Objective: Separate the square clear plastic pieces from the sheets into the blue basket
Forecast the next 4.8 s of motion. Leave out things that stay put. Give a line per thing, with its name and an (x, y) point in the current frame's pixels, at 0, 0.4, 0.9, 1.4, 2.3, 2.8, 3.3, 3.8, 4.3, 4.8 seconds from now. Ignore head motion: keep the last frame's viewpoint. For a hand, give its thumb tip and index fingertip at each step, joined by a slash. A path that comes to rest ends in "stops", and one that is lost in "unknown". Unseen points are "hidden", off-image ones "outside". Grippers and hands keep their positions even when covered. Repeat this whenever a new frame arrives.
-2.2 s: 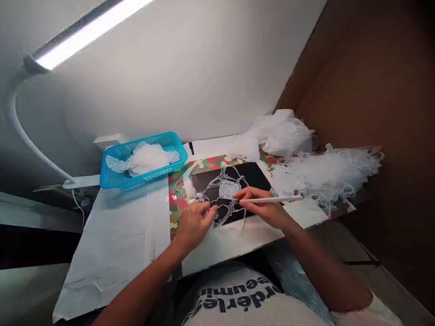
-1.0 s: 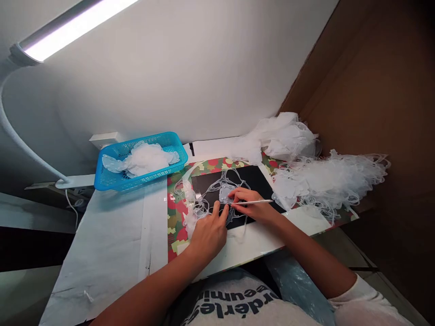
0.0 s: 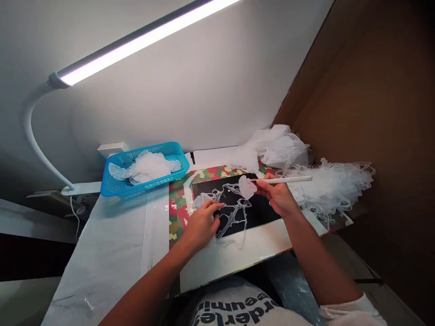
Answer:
white pen-shaped picking tool: (284, 180) (262, 221) (266, 215) (270, 205) outside (373, 136) (276, 164) (273, 184) (273, 199) (273, 198)
stringy clear plastic sheet remnant: (221, 206) (221, 201) (218, 206) (223, 208) (389, 136) (327, 174) hidden hidden hidden hidden
square clear plastic piece: (247, 187) (216, 236) (215, 231) (211, 237) hidden hidden hidden hidden hidden hidden
square clear plastic piece: hidden hidden hidden hidden hidden hidden hidden (234, 191) (229, 204) (228, 204)
left hand: (218, 217)/(227, 208) (224, 208)/(229, 216) (225, 214)/(222, 214) (227, 228)/(223, 220) (150, 152)/(143, 148) (158, 151)/(155, 149) (233, 207)/(240, 195) (221, 184)/(235, 186) (213, 196)/(230, 198) (209, 195)/(229, 198)
right hand: (258, 180)/(265, 185) (231, 221)/(233, 228) (241, 220)/(243, 225) (244, 206)/(245, 211) outside (334, 141)/(342, 145) (258, 165)/(262, 169) (248, 187)/(251, 192) (248, 199)/(251, 206) (247, 197)/(250, 203)

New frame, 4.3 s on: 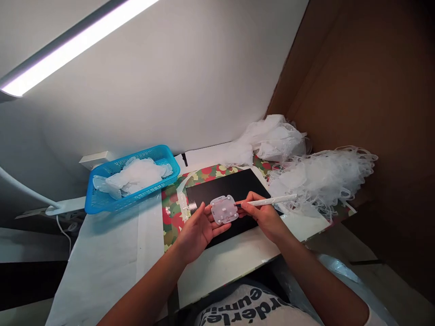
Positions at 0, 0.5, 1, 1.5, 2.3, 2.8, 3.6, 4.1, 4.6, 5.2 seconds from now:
white pen-shaped picking tool: (270, 200) (270, 199) (275, 211) (275, 195) (248, 193) (238, 168) (249, 209) (234, 198) (266, 211) (250, 236)
clear plastic sheet with square cutouts: (235, 153) (235, 153) (235, 153) (235, 153) (235, 153) (234, 154) (220, 187) (221, 188) (221, 187) (215, 186)
square clear plastic piece: (224, 209) (223, 209) (226, 209) (208, 224) (207, 223) (205, 224) hidden hidden hidden (211, 220)
left hand: (206, 202)/(224, 202) (202, 201)/(223, 201) (199, 201)/(224, 202) (187, 201)/(219, 197) (181, 201)/(214, 194) (181, 202)/(214, 194) (187, 185)/(190, 179) (217, 171)/(215, 175) (209, 186)/(211, 179) (205, 212)/(214, 205)
right hand: (243, 203)/(248, 208) (242, 200)/(247, 205) (237, 208)/(239, 212) (247, 187)/(250, 193) (238, 180)/(240, 183) (236, 162)/(237, 162) (240, 189)/(243, 194) (230, 187)/(233, 187) (234, 197)/(251, 200) (229, 220)/(247, 221)

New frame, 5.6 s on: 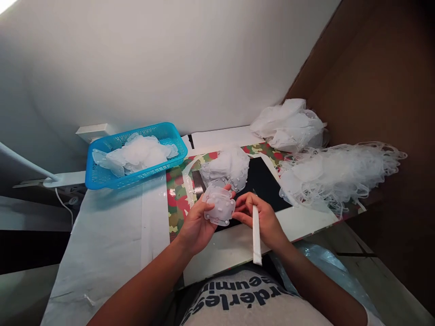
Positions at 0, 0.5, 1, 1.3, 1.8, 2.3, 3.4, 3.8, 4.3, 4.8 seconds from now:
white pen-shaped picking tool: (256, 234) (298, 223) (283, 222) (286, 220) (286, 220) (300, 186) (269, 148) (253, 129) (374, 101) (272, 179)
clear plastic sheet with square cutouts: (226, 169) (226, 169) (226, 169) (226, 169) (226, 169) (226, 169) (211, 135) (225, 136) (251, 131) (211, 225)
square clear plastic piece: (218, 204) (216, 202) (219, 204) (221, 207) (222, 208) (188, 176) hidden hidden hidden hidden
square clear plastic piece: (222, 209) (256, 191) (250, 201) (251, 204) (252, 205) (289, 179) hidden hidden hidden hidden
left hand: (217, 203)/(223, 186) (199, 189)/(219, 181) (196, 188)/(221, 183) (202, 188)/(224, 186) (204, 189)/(226, 186) (184, 164)/(189, 156) (206, 100)/(211, 85) (229, 58)/(228, 53) outside/(182, 53) (238, 177)/(234, 176)
right hand: (234, 214)/(253, 214) (272, 193)/(284, 203) (263, 195)/(277, 204) (267, 194)/(278, 203) (264, 196)/(277, 206) (295, 165)/(294, 165) (321, 47)/(315, 76) (230, 128)/(255, 122) (323, 70)/(368, 66) (256, 170)/(270, 174)

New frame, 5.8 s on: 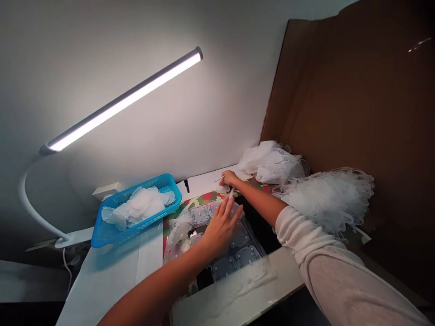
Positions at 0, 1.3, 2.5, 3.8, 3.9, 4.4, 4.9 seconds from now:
white pen-shaped picking tool: (231, 192) (257, 288) (242, 286) (262, 261) (269, 260) (278, 262) (278, 264)
clear plastic sheet with square cutouts: (221, 237) (199, 228) stops
square clear plastic piece: hidden (208, 251) (211, 254) (224, 248) (225, 248) (227, 251) (228, 253)
left hand: (240, 225)/(243, 208) (187, 235)/(214, 226) (210, 260)/(217, 231) (204, 240)/(220, 231) (202, 238)/(222, 231) stops
right hand: (216, 178)/(219, 176) (237, 250)/(252, 261) (228, 257)/(237, 269) (236, 237)/(232, 235) (238, 234)/(233, 236) (244, 233)/(234, 237) (244, 235)/(234, 239)

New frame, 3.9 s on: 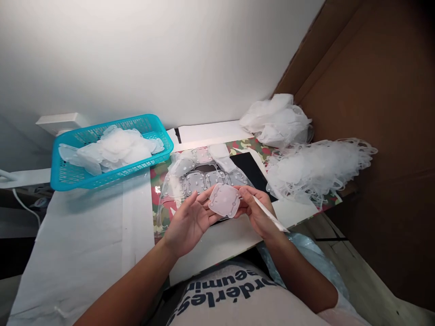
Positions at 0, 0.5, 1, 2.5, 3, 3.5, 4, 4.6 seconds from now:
white pen-shaped picking tool: (269, 213) (280, 215) (279, 217) (235, 173) (243, 149) (240, 200) (256, 188) (251, 202)
clear plastic sheet with square cutouts: (199, 177) (199, 177) (199, 177) (209, 190) (202, 176) (195, 177) (199, 183) (197, 185)
left hand: (199, 189)/(221, 184) (196, 189)/(219, 184) (195, 189)/(220, 186) (125, 131)/(125, 122) (180, 192)/(188, 177) (212, 212)/(218, 195) (221, 228)/(228, 208) (218, 231)/(228, 214)
right hand: (240, 189)/(231, 190) (249, 187)/(233, 191) (247, 190)/(232, 193) (229, 160)/(230, 154) (249, 142)/(245, 141) (236, 188)/(243, 191) (232, 193)/(225, 196) (233, 212)/(235, 213)

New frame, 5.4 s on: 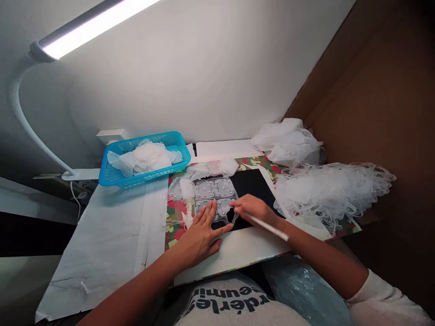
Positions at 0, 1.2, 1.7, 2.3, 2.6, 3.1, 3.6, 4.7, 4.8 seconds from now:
white pen-shaped picking tool: (265, 225) (274, 206) (285, 216) (287, 226) (259, 183) (260, 178) (294, 201) (260, 220) (293, 191)
square clear plastic piece: (224, 207) (233, 217) (232, 217) (224, 221) (223, 214) (220, 215) hidden hidden hidden
square clear plastic piece: (224, 187) (224, 187) (224, 187) (224, 187) (224, 187) (224, 187) (224, 187) (236, 195) (257, 182)
left hand: (218, 239)/(234, 225) (207, 199)/(229, 199) (220, 215)/(228, 205) (218, 209)/(223, 213) (202, 195)/(223, 196) (206, 196)/(222, 195) (230, 241)/(227, 247) (232, 232)/(233, 216) (229, 233)/(232, 215)
right hand: (238, 211)/(236, 213) (253, 207)/(259, 212) (251, 215)/(257, 221) (245, 218)/(245, 222) (234, 185)/(239, 189) (240, 179)/(248, 184) (263, 197)/(266, 203) (245, 202)/(241, 203) (266, 182)/(268, 186)

